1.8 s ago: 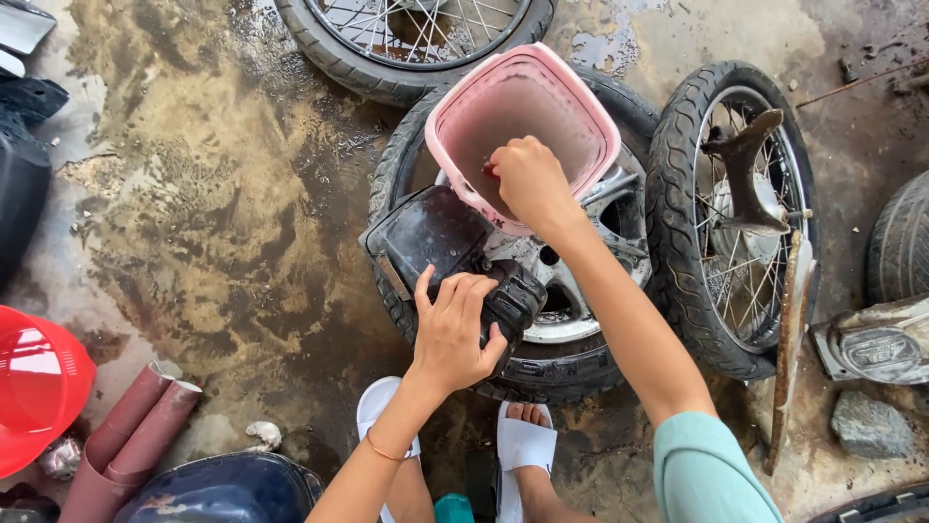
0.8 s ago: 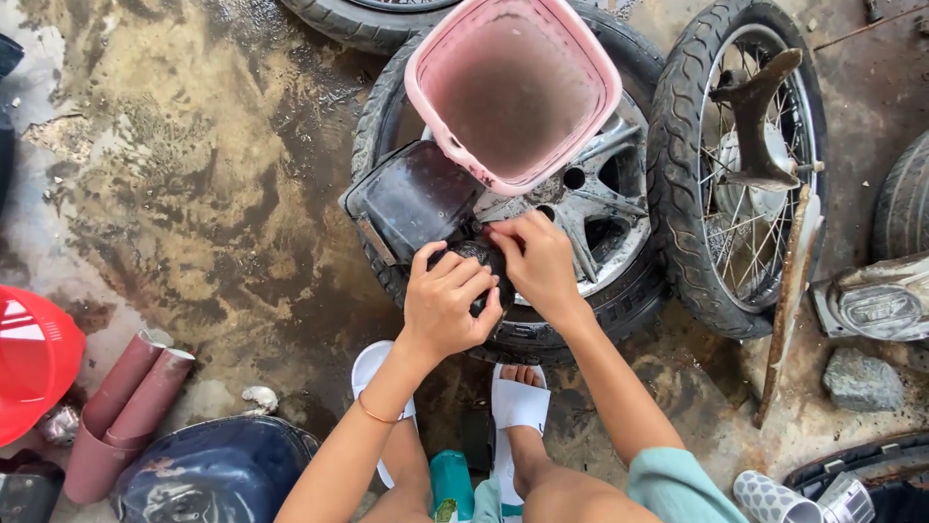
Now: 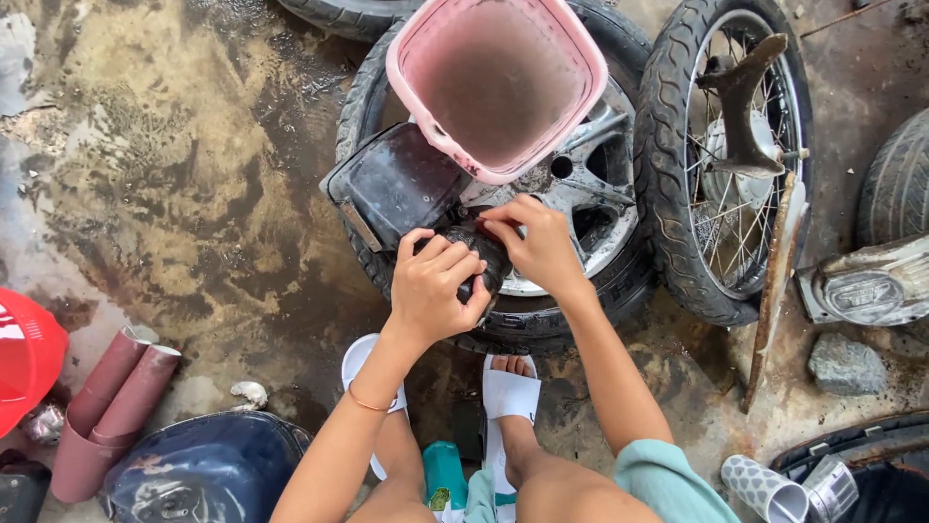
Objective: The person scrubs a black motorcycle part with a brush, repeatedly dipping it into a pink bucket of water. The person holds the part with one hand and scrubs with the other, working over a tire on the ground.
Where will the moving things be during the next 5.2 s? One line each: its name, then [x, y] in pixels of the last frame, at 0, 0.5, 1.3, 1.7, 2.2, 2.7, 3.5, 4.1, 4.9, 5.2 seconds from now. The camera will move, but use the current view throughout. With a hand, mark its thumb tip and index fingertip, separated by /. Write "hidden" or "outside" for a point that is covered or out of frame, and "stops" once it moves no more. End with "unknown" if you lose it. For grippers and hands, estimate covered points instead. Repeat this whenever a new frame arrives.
small reddish-brown scrubbing pad: [480, 222] [513, 244] [524, 254] [515, 250] [524, 262] [508, 243] [472, 222] [506, 239] [491, 230] [470, 212]
right hand: [486, 222]/[482, 219] [508, 233]/[503, 231] [520, 248]/[517, 245] [519, 243]/[514, 245] [529, 255]/[522, 258] [514, 233]/[510, 236] [476, 219]/[475, 221] [508, 235]/[508, 235] [493, 230]/[495, 229] [473, 208]/[477, 208]

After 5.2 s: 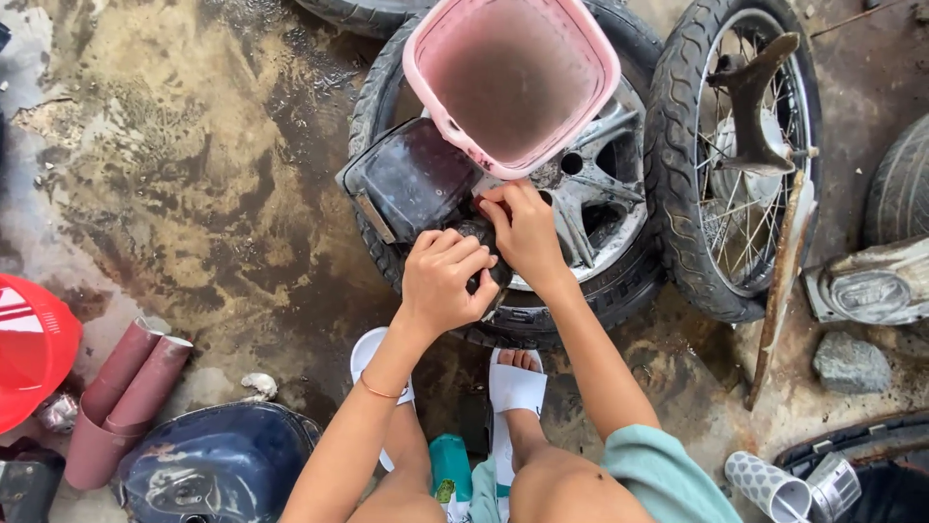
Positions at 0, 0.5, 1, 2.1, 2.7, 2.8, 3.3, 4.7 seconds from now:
small reddish-brown scrubbing pad: [478, 205] [497, 216] [515, 231] [485, 215] [507, 235] [464, 209] [474, 213] [496, 228]
right hand: [480, 201]/[485, 202] [499, 220]/[504, 220] [515, 231]/[518, 234] [484, 212]/[484, 213] [504, 227]/[504, 230] [465, 205]/[466, 208] [476, 209]/[481, 212] [500, 222]/[503, 227]

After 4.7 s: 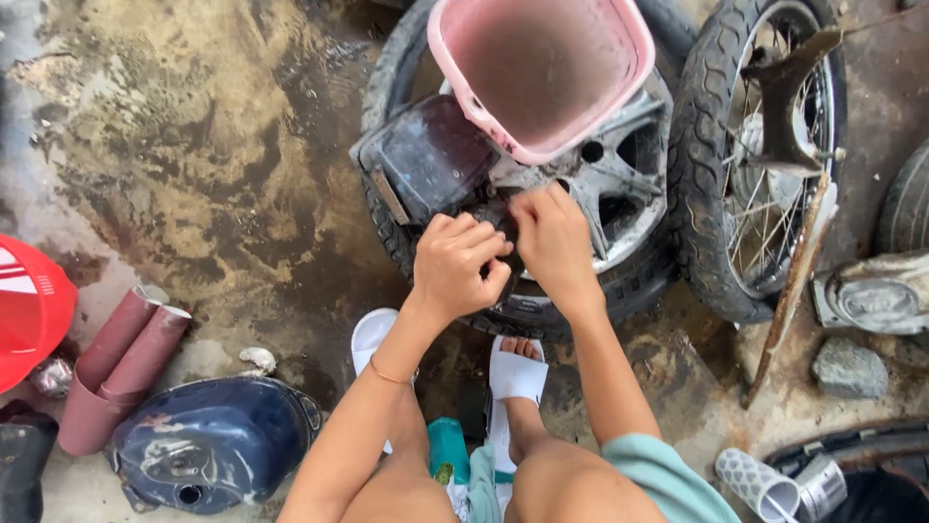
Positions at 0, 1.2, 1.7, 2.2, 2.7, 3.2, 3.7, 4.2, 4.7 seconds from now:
small reddish-brown scrubbing pad: [511, 214] [509, 199] [514, 200] [536, 221] [531, 222] [525, 217] [532, 218] stops
right hand: [515, 208]/[519, 213] [514, 196]/[520, 199] [515, 195]/[524, 203] [535, 218]/[541, 228] [534, 218]/[534, 220] [533, 219]/[527, 209] [539, 220]/[532, 202] stops

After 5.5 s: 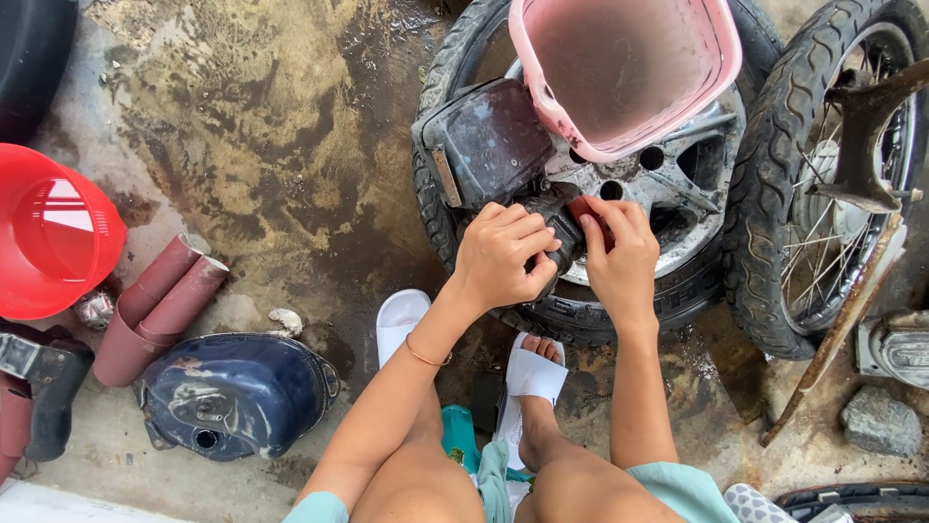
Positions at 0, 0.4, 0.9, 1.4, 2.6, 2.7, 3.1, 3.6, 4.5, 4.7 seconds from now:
small reddish-brown scrubbing pad: [582, 211] [593, 231] [585, 227] [587, 230] [560, 191] [577, 211] [561, 193] [564, 198] [659, 206] [646, 222]
left hand: [536, 248]/[545, 253] [539, 247]/[548, 252] [538, 251]/[548, 253] [536, 250]/[548, 253] [535, 248]/[548, 252] [533, 251]/[546, 255] [534, 245]/[546, 247] [531, 247]/[547, 246] [636, 233]/[837, 134] [477, 228]/[638, 146]
right hand: [586, 214]/[584, 197] [605, 236]/[595, 229] [592, 231]/[585, 222] [593, 234]/[587, 225] [567, 194]/[564, 189] [581, 207]/[580, 201] [568, 191]/[566, 190] [572, 198]/[566, 197] [678, 225]/[667, 209] [669, 243]/[652, 235]

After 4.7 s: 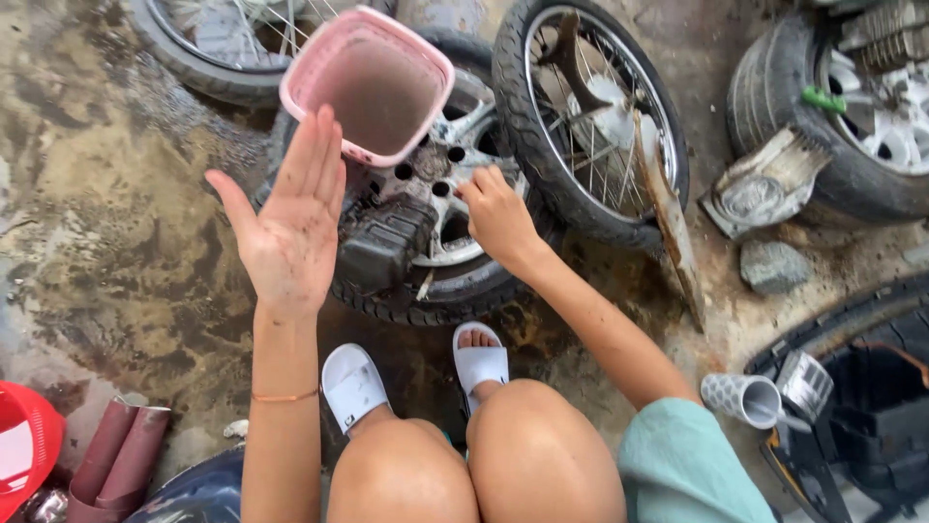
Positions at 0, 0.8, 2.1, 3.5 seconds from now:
small reddish-brown scrubbing pad: [459, 192] [421, 213] hidden [399, 105]
left hand: [213, 182]/[316, 116] [365, 214]/[360, 200] [534, 68]/[555, 31] [266, 196]/[238, 193]
right hand: [483, 198]/[468, 198] [424, 213]/[419, 210] [285, 205]/[302, 221] [400, 107]/[393, 97]

